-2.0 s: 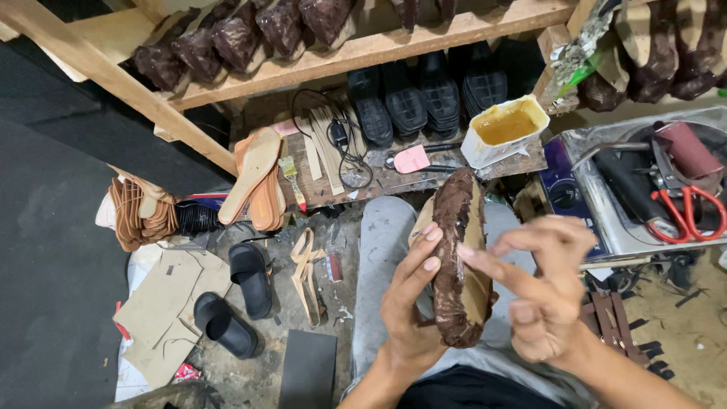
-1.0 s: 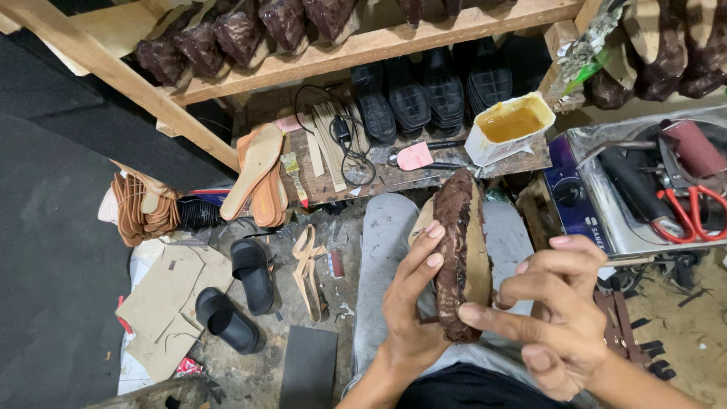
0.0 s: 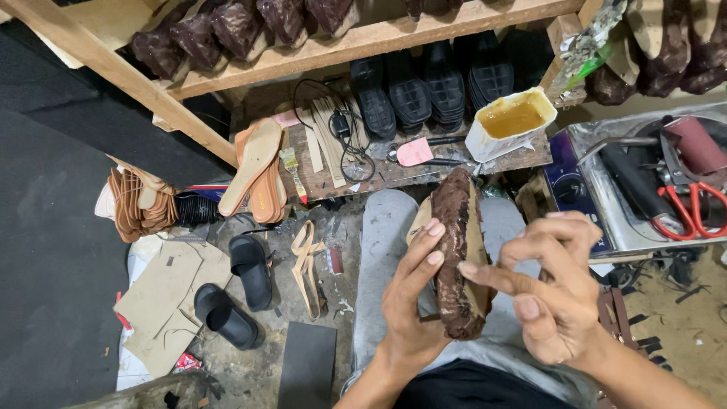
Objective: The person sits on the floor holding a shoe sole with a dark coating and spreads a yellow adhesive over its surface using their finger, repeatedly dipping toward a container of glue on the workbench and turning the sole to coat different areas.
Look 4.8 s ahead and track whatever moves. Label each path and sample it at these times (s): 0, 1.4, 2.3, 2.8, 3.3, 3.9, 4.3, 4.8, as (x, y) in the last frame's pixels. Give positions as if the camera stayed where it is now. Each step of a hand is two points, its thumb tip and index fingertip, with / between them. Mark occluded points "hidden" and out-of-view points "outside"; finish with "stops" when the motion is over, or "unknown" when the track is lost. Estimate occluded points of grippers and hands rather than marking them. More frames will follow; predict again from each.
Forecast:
brown shoe with tan sole on a last: (460, 254) (441, 242) (461, 255) (461, 258) (463, 258) (464, 262) (469, 268) (471, 277)
left hand: (483, 296)/(438, 256) (473, 276)/(412, 249) (485, 297)/(439, 263) (483, 302)/(442, 255) (488, 302)/(445, 257) (487, 305)/(445, 252) (491, 314)/(446, 249) (495, 323)/(449, 247)
right hand: (519, 304)/(477, 264) (531, 159)/(511, 153) (524, 307)/(475, 256) (532, 306)/(478, 263) (524, 303)/(475, 262) (529, 320)/(477, 273) (526, 313)/(473, 271) (521, 318)/(473, 268)

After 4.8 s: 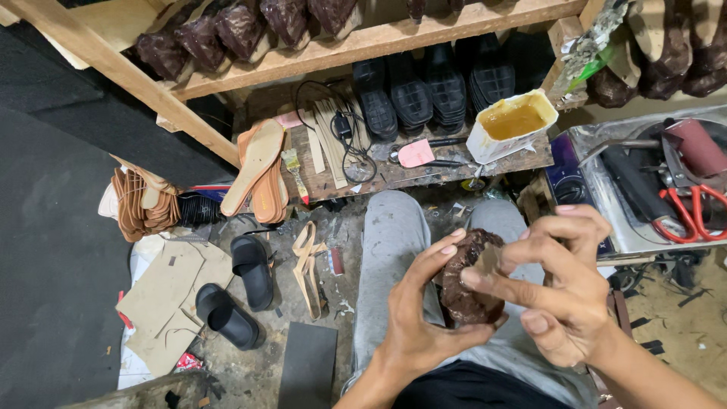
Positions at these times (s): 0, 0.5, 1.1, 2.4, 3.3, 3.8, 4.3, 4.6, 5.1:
left hand: (495, 324)/(449, 248) (501, 328)/(451, 249) (503, 330)/(457, 247) (495, 314)/(458, 262) (488, 315)/(458, 278) (490, 322)/(460, 291) (491, 325)/(463, 296) (484, 330)/(457, 304) (480, 336)/(455, 319)
right hand: (520, 318)/(473, 269) (514, 329)/(476, 278) (508, 321)/(478, 276) (535, 326)/(492, 287) (534, 323)/(495, 291) (536, 300)/(495, 272) (534, 283)/(495, 254) (530, 268)/(493, 242) (528, 255)/(495, 233)

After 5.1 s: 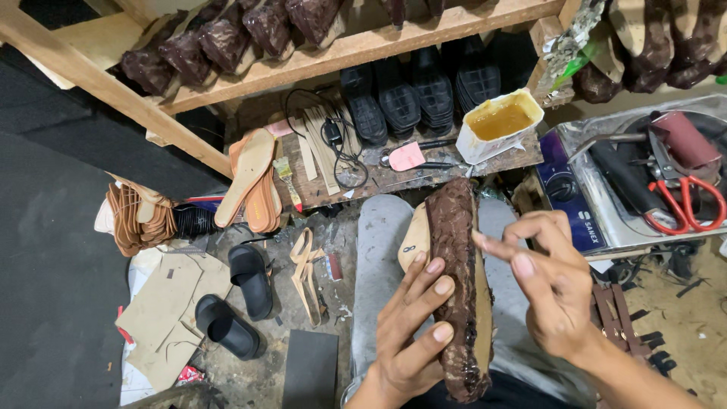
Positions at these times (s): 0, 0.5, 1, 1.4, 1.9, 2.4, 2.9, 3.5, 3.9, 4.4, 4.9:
brown shoe with tan sole on a last: (458, 286) (448, 286) (434, 246) (434, 236) (442, 236) (456, 232) (426, 236) (436, 240) (457, 257) (462, 275) (465, 290)
left hand: (473, 339)/(446, 323) (481, 332)/(406, 304) (392, 281)/(379, 216) (368, 233)/(380, 184) (383, 246)/(395, 194) (440, 271)/(412, 194) (444, 273)/(385, 208) (468, 273)/(413, 219) (484, 294)/(429, 228) (486, 315)/(434, 231) (487, 328)/(437, 228)
right hand: (516, 256)/(484, 234) (593, 251)/(531, 221) (608, 240)/(541, 195) (606, 300)/(569, 218) (593, 281)/(553, 214) (578, 233)/(508, 202) (513, 156)/(521, 121) (522, 119)/(508, 137) (552, 307)/(468, 241) (562, 309)/(473, 234) (533, 306)/(471, 238)

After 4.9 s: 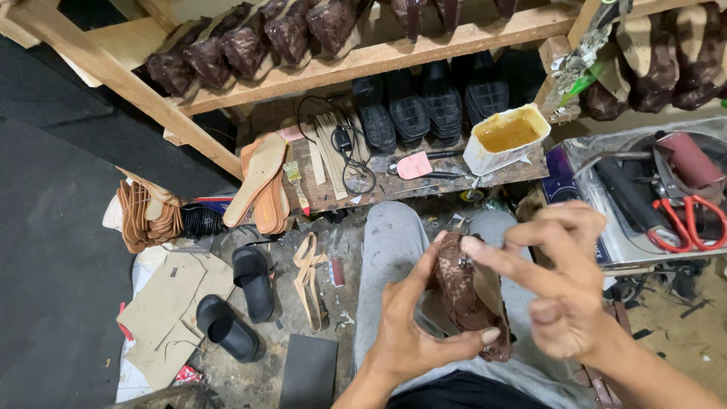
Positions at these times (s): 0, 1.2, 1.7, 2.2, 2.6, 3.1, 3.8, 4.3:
brown shoe with tan sole on a last: (469, 295) (465, 312) (464, 312) (464, 312) (464, 314) (467, 316) (465, 311) (451, 315)
left hand: (490, 334)/(444, 234) (476, 337)/(450, 237) (471, 336)/(449, 239) (468, 334)/(446, 240) (472, 335)/(454, 242) (478, 343)/(458, 241) (452, 334)/(455, 244) (415, 324)/(459, 253)
right hand: (537, 309)/(478, 244) (498, 304)/(475, 250) (494, 298)/(471, 253) (495, 303)/(473, 267) (510, 300)/(485, 267) (516, 289)/(490, 250) (502, 276)/(482, 239) (535, 274)/(510, 235)

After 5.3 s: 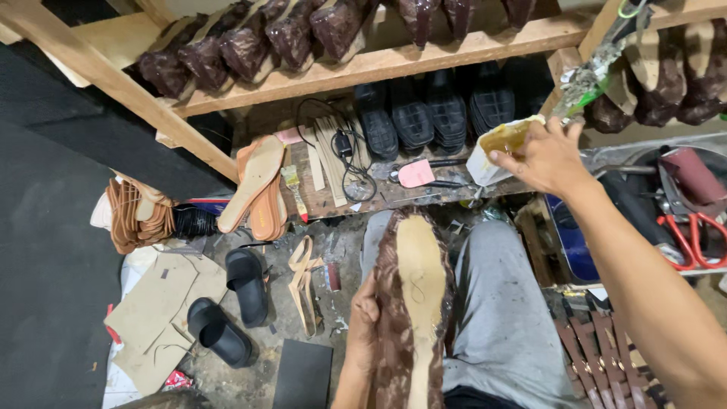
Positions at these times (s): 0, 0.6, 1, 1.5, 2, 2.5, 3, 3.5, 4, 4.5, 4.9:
brown shoe with tan sole on a last: (411, 309) (452, 314) (459, 322) (465, 331) (463, 330) (461, 328) (460, 328) (456, 320) (443, 324) (441, 341) (436, 350)
left hand: (365, 310)/(391, 260) (432, 338)/(425, 277) (438, 346)/(433, 282) (441, 344)/(437, 283) (438, 335)/(435, 279) (436, 328)/(435, 273) (433, 330)/(432, 276) (431, 317)/(432, 271) (419, 317)/(418, 268) (412, 330)/(412, 280) (400, 344)/(406, 294)
right hand: (494, 158)/(516, 154) (521, 325)/(472, 245) (554, 332)/(501, 251) (561, 360)/(498, 283) (545, 371)/(491, 303) (523, 371)/(484, 316) (519, 335)/(484, 295) (511, 331)/(482, 294) (490, 342)/(455, 306) (512, 375)/(473, 332) (487, 371)/(453, 339)

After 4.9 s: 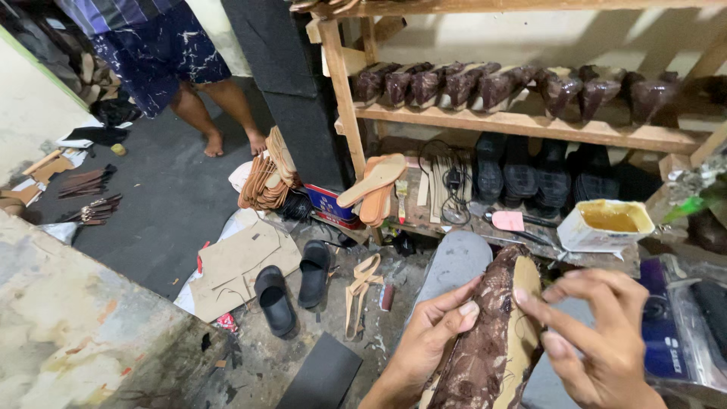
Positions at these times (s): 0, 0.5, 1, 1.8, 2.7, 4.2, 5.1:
brown shoe with tan sole on a last: (495, 331) (493, 306) (497, 292) (495, 270) (525, 288) (494, 282) (493, 297)
left hand: (469, 309)/(482, 282) (463, 292)/(481, 270) (473, 282)/(485, 261) (472, 252)/(491, 242) (504, 279)/(510, 259) (471, 278)/(478, 258) (466, 277)/(479, 263)
right hand: (547, 328)/(526, 295) (545, 306)/(521, 277) (546, 290)/(525, 266) (559, 252)/(545, 234) (573, 276)/(564, 241) (535, 268)/(526, 243) (629, 226)/(648, 196)

